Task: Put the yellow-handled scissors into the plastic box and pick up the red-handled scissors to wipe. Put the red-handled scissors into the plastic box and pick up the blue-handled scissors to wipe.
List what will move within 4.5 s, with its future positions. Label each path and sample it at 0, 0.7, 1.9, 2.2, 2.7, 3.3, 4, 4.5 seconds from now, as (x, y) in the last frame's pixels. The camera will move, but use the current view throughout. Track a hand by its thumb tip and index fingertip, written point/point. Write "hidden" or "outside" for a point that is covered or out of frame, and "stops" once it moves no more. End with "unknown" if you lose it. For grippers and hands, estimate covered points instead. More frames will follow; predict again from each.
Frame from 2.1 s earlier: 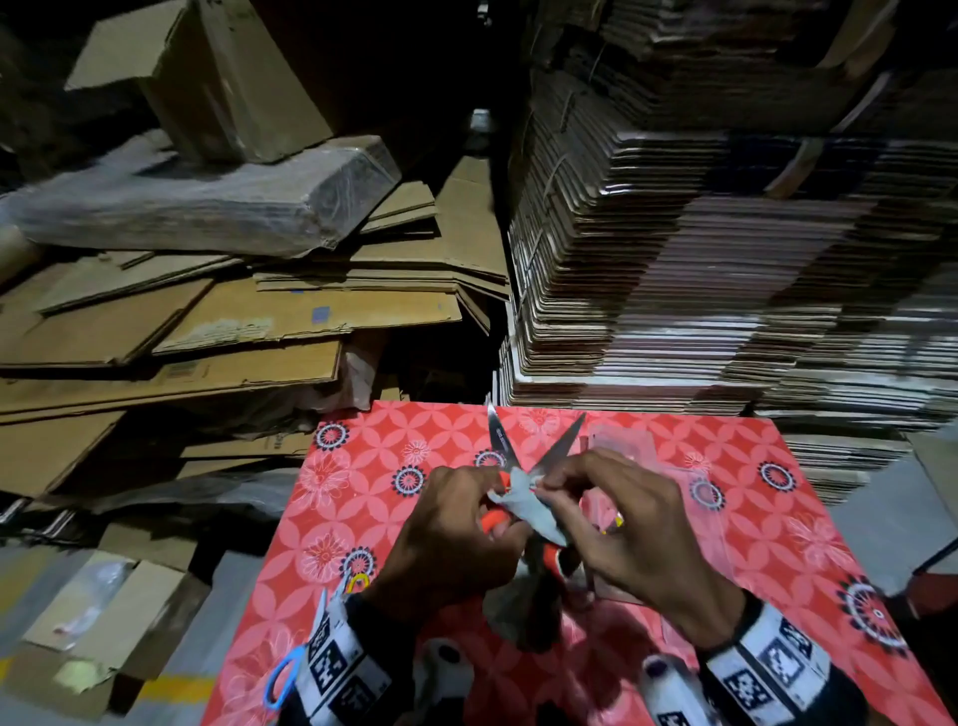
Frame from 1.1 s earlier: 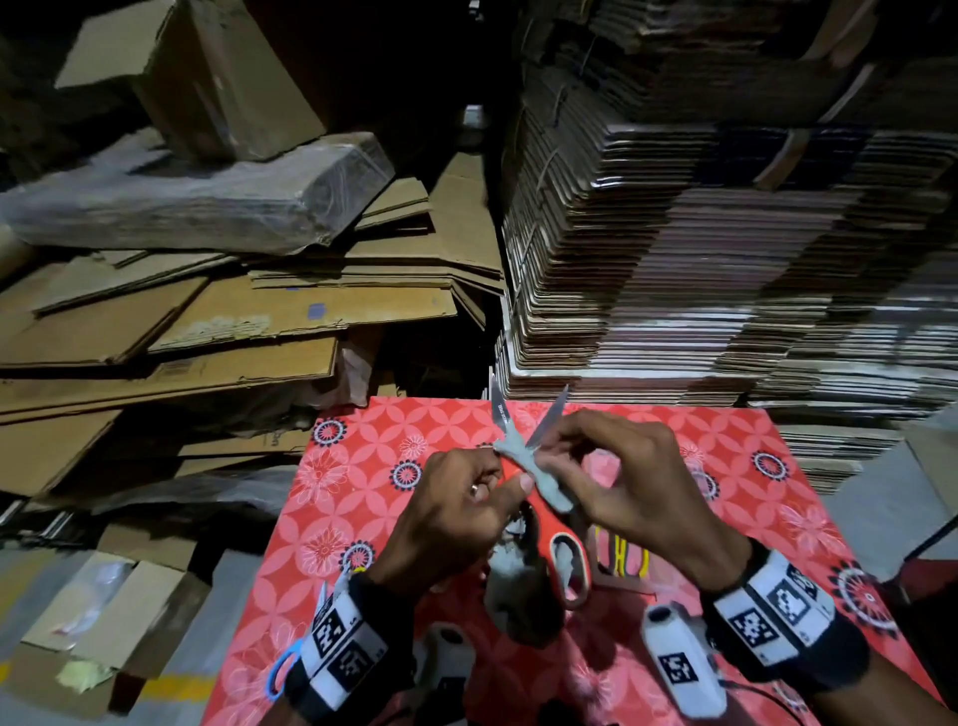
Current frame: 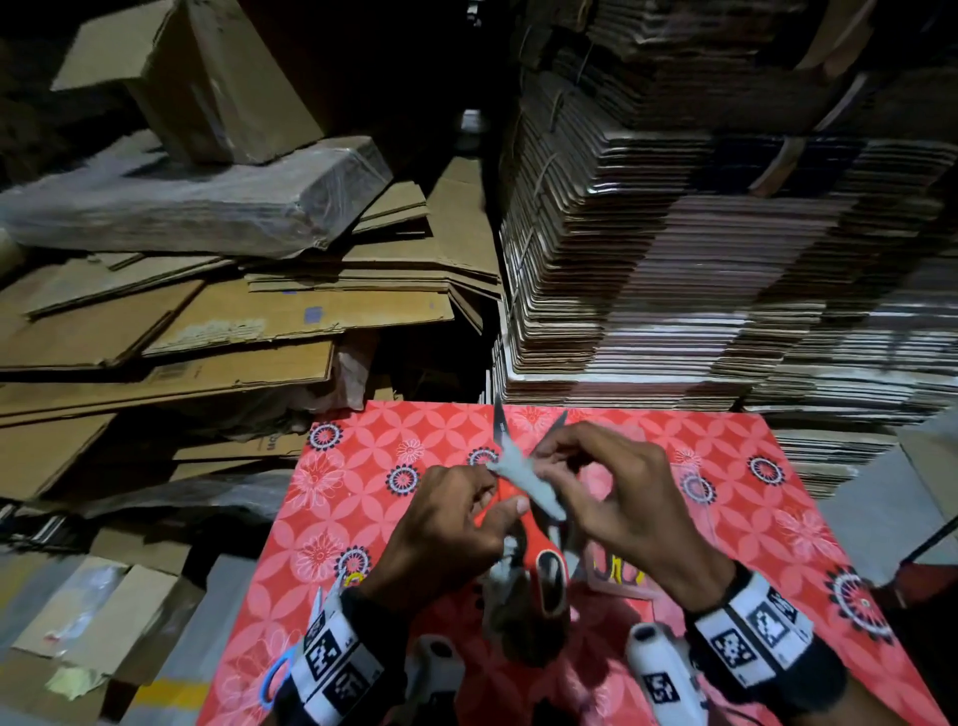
red-handled scissors: (516, 493) (504, 496) (564, 468) (594, 478) (620, 486) (640, 481) (622, 513) (617, 516)
grey cloth: (530, 561) (562, 520) (521, 532) stops
left hand: (521, 495)/(496, 517) (512, 500)/(479, 526) (577, 454)/(560, 496) (617, 452)/(591, 493) (647, 477)/(645, 486) (645, 482)/(663, 485) (615, 546)/(616, 545) (600, 529)/(600, 521)
right hand: (544, 465)/(547, 457) (585, 411)/(593, 404) (603, 527)/(594, 535) (624, 523)/(618, 536) (652, 531)/(659, 524) (693, 525)/(692, 537) (662, 540)/(664, 547) (639, 536)/(650, 543)

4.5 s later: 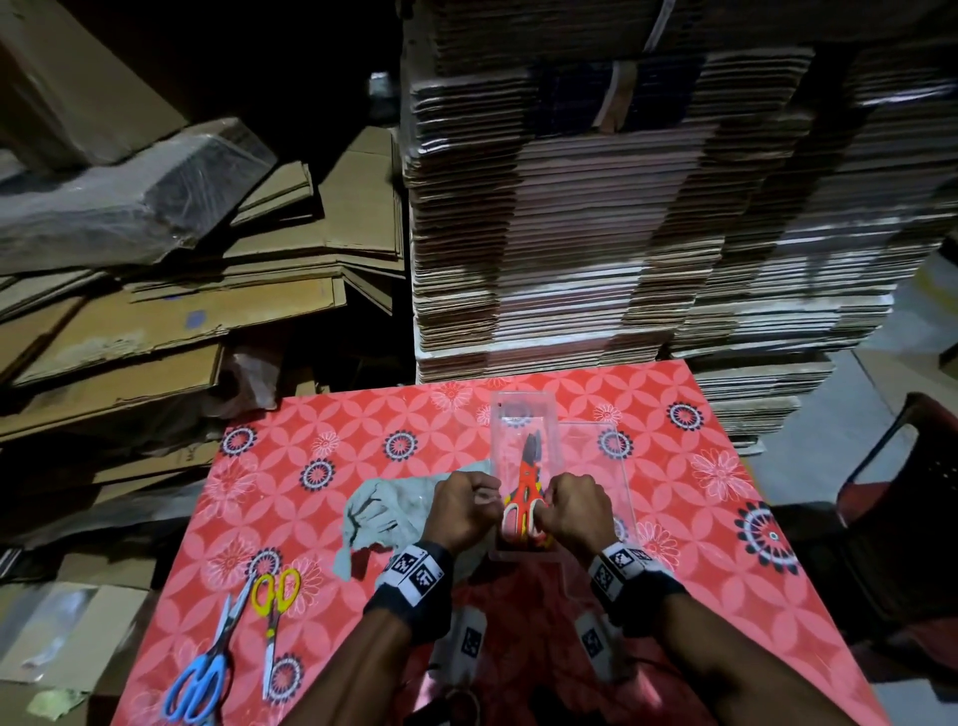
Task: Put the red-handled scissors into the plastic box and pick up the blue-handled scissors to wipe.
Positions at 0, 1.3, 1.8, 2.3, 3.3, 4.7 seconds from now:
red-handled scissors: (527, 484) (500, 492) stops
grey cloth: (395, 518) (395, 518) (395, 518) (395, 518) (395, 518) (386, 545)
blue-handled scissors: (216, 653) (216, 653) (212, 658) (222, 610) (320, 484) (246, 463)
left hand: (496, 502)/(499, 493) (162, 671)/(170, 660) (178, 698)/(183, 677) (162, 672)/(148, 682) (240, 509)/(262, 492) (213, 461)/(237, 464)
right hand: (538, 503)/(551, 508) (244, 668)/(257, 665) (211, 669)/(222, 662) (234, 636)/(241, 638) (339, 534)/(358, 556) (375, 518)/(391, 479)

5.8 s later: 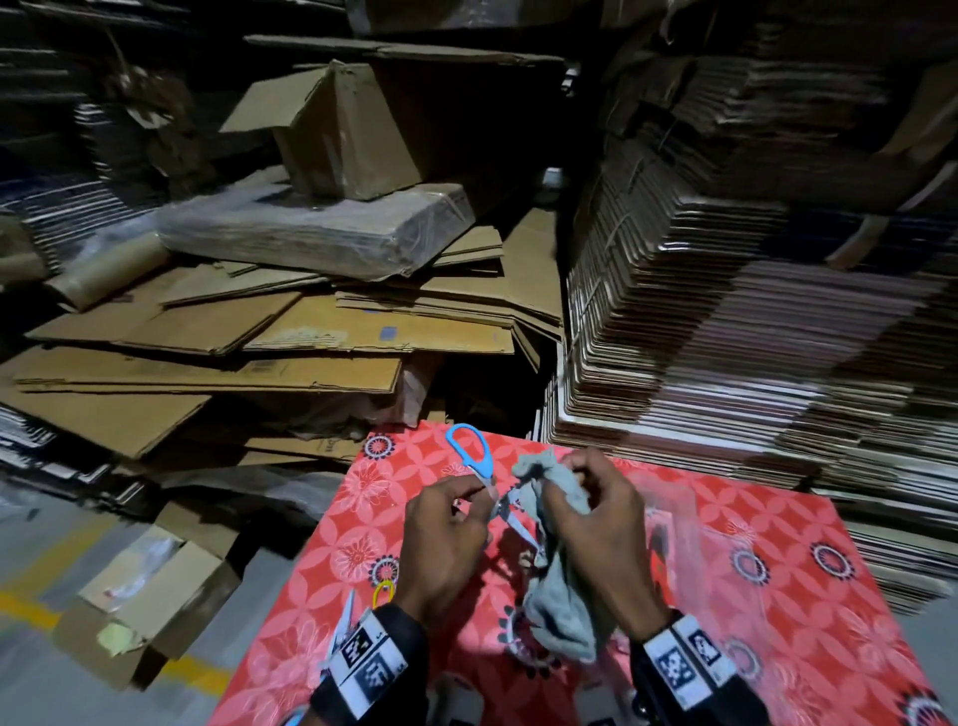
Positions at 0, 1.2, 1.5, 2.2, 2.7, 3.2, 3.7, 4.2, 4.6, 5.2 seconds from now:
grey cloth: (557, 561) (493, 619) (499, 619) (484, 610) (540, 535) (550, 562) (526, 590) (526, 586) (534, 594) (544, 572)
blue-handled scissors: (493, 491) (501, 514) (499, 513) (471, 524) (454, 486) (482, 469) (492, 479) (490, 480) (496, 488) (438, 444)
left hand: (490, 488)/(496, 511) (489, 537)/(490, 547) (490, 535)/(496, 543) (466, 509)/(466, 524) (448, 481)/(444, 487) (478, 470)/(480, 473) (492, 483)/(498, 478) (488, 475)/(490, 485) (493, 483)/(496, 488) (431, 432)/(434, 447)
right hand: (548, 486)/(557, 484) (503, 566)/(512, 545) (512, 566)/(521, 554) (549, 559)/(554, 546) (569, 501)/(569, 487) (528, 487)/(522, 475) (510, 510)/(502, 515) (498, 505)/(515, 533) (508, 512)/(527, 549) (557, 494)/(553, 505)

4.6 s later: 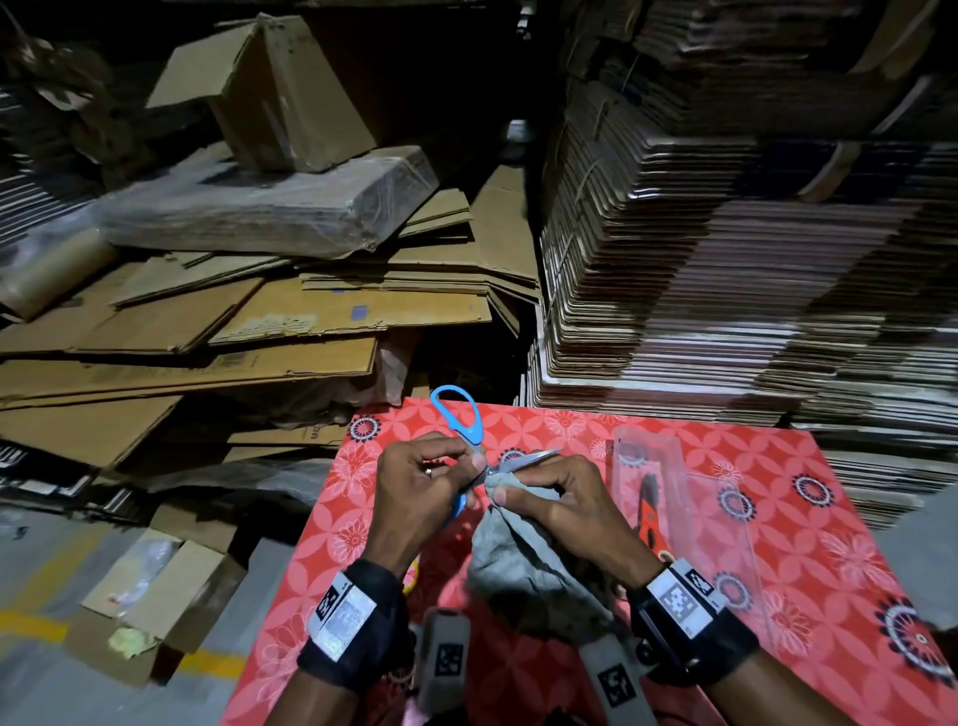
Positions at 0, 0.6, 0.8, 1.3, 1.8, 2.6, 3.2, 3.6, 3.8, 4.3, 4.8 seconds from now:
grey cloth: (528, 560) (536, 538) (527, 497) (548, 523) (541, 502) (523, 518) (513, 550) (527, 579) (548, 551) (562, 577) (555, 588)
blue-handled scissors: (482, 461) (418, 423) (428, 427) (455, 452) (451, 453) (485, 444) (491, 444) (498, 456) (507, 466) (509, 477) (522, 473)
left hand: (478, 457)/(481, 461) (409, 412)/(414, 427) (417, 417)/(423, 435) (454, 438)/(453, 462) (450, 437)/(449, 453) (496, 447)/(489, 466) (488, 450)/(495, 467) (498, 458)/(501, 479) (503, 462)/(506, 490) (508, 471)/(511, 510) (524, 473)/(524, 515)
right hand: (495, 484)/(518, 518) (543, 461)/(540, 472) (560, 429)/(545, 428) (568, 431)/(552, 438) (588, 445)/(569, 445) (552, 435)/(546, 432) (523, 462)/(514, 450) (531, 468)/(526, 452) (564, 442)/(560, 423) (569, 457)/(560, 441) (550, 485)/(542, 472)

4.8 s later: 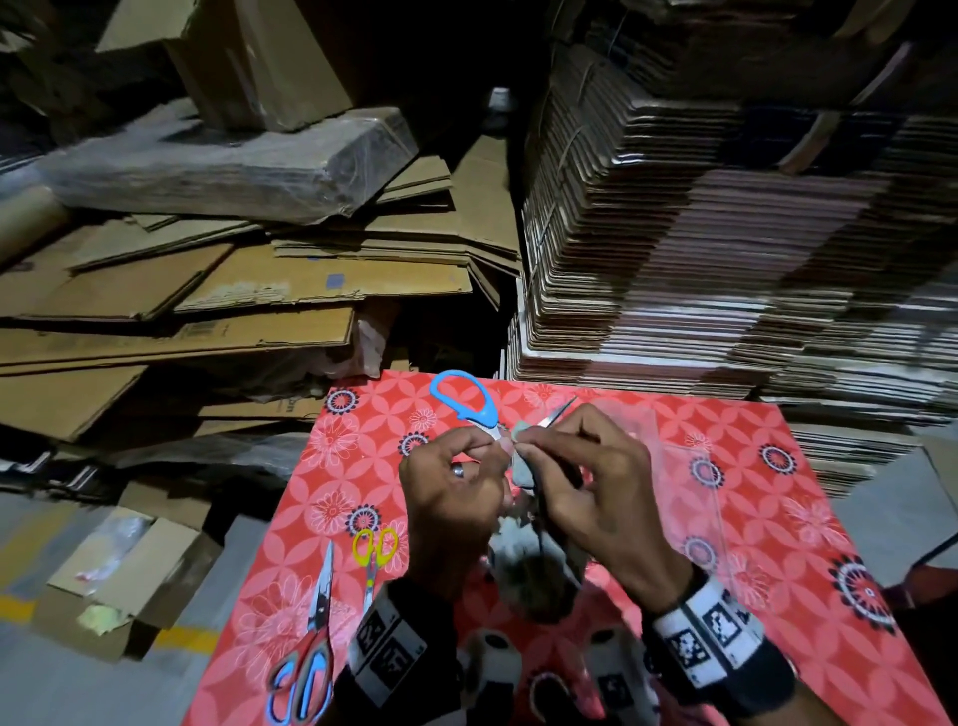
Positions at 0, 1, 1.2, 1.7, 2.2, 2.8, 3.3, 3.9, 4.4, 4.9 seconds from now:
grey cloth: (533, 546) (574, 525) (572, 563) (577, 511) (548, 563) (537, 552) (565, 527) (567, 529) (563, 515) (556, 538)
blue-handled scissors: (501, 436) (515, 452) (506, 444) (508, 436) (510, 431) (511, 433) (518, 437) (516, 435) (516, 436) (506, 415)
left hand: (503, 436)/(503, 477) (508, 439)/(513, 469) (508, 445)/(511, 476) (501, 429)/(514, 446) (502, 435)/(517, 449) (502, 436)/(515, 463) (509, 426)/(522, 462) (509, 428)/(522, 453) (508, 427)/(520, 449) (502, 420)/(515, 435)
right hand: (529, 448)/(522, 435) (584, 401)/(580, 388) (531, 454)/(523, 446) (597, 404)/(597, 398) (535, 444)/(525, 432) (538, 448)/(530, 437) (574, 407)/(571, 393) (575, 405)/(574, 395) (566, 403)/(570, 390) (533, 424)/(550, 385)

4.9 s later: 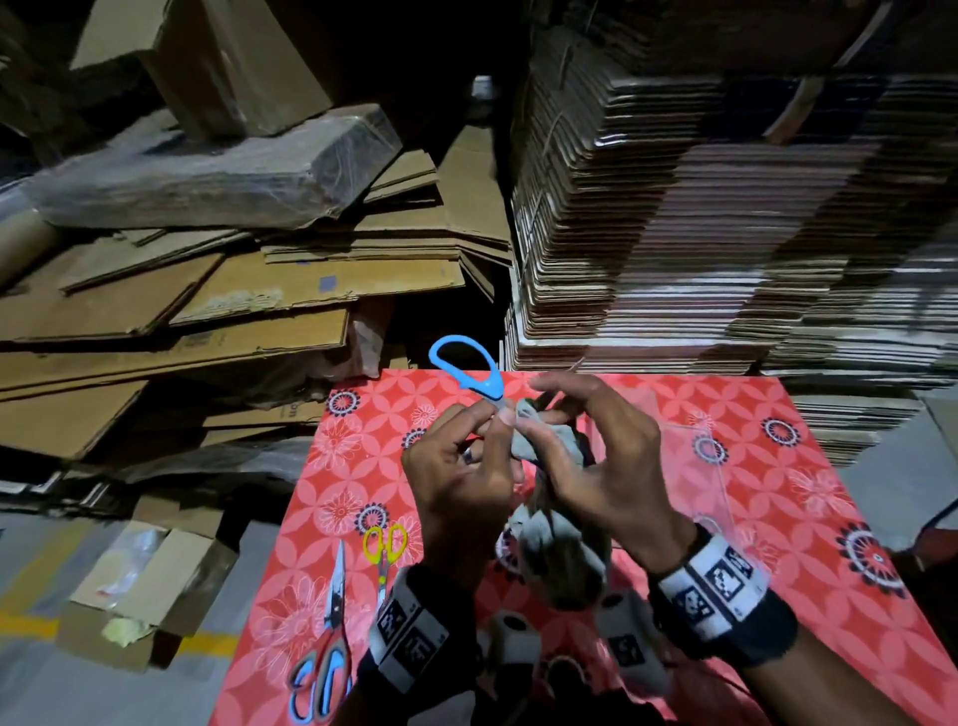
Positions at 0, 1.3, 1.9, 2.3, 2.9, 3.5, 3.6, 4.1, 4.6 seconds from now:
grey cloth: (557, 524) (575, 486) (575, 489) (576, 489) (583, 499) (582, 484) (575, 486) (555, 486) (528, 508)
blue-handled scissors: (501, 406) (501, 413) (505, 422) (509, 414) (511, 437) (471, 415) stops
left hand: (498, 411)/(512, 426) (487, 405)/(504, 406) (490, 416)/(508, 423) (499, 409)/(512, 417) (498, 427)/(503, 441) (465, 410)/(476, 417) (465, 411)/(476, 434) (479, 420)/(487, 431) (472, 409)/(491, 410)
right hand: (528, 414)/(542, 373) (565, 362)/(562, 351) (583, 350)/(578, 340) (547, 389)/(545, 381) (575, 400)/(572, 397) (589, 406)/(594, 390) (581, 407)/(586, 389) (574, 389)/(576, 354) (525, 416)/(524, 410)

